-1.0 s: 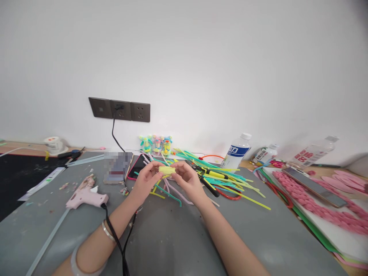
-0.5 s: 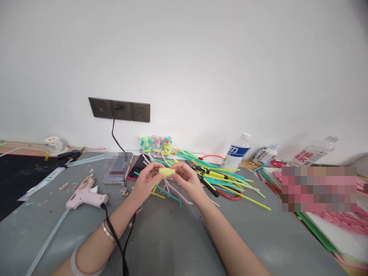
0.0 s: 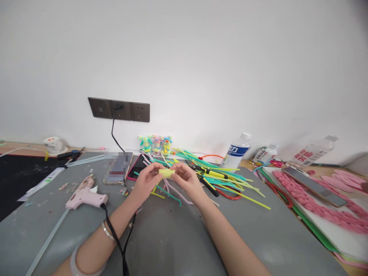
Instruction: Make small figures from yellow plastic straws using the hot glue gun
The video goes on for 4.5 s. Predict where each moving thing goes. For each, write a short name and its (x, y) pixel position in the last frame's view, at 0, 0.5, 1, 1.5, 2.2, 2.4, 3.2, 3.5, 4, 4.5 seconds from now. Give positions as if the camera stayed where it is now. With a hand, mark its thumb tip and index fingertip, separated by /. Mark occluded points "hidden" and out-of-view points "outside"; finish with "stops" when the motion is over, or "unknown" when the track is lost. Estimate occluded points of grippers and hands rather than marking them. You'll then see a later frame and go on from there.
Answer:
small yellow coiled straw piece: (166, 173) (167, 172) (163, 174) (156, 174) (166, 176) (166, 173) (155, 164) (158, 167) (171, 186) (177, 212)
left hand: (164, 174)/(164, 172) (168, 176)/(167, 168) (171, 178)/(162, 176) (165, 169)/(163, 175) (168, 173)/(171, 168) (169, 174)/(169, 168) (157, 163)/(152, 155) (160, 166)/(155, 159) (174, 191)/(173, 177) (181, 217)/(184, 201)
right hand: (171, 173)/(171, 172) (171, 172)/(172, 171) (174, 172)/(173, 168) (196, 160)/(197, 156) (191, 161)/(191, 158) (186, 162)/(186, 161) (190, 160)/(188, 160) (211, 156)/(209, 154) (197, 163)/(192, 164) (186, 169)/(181, 167)

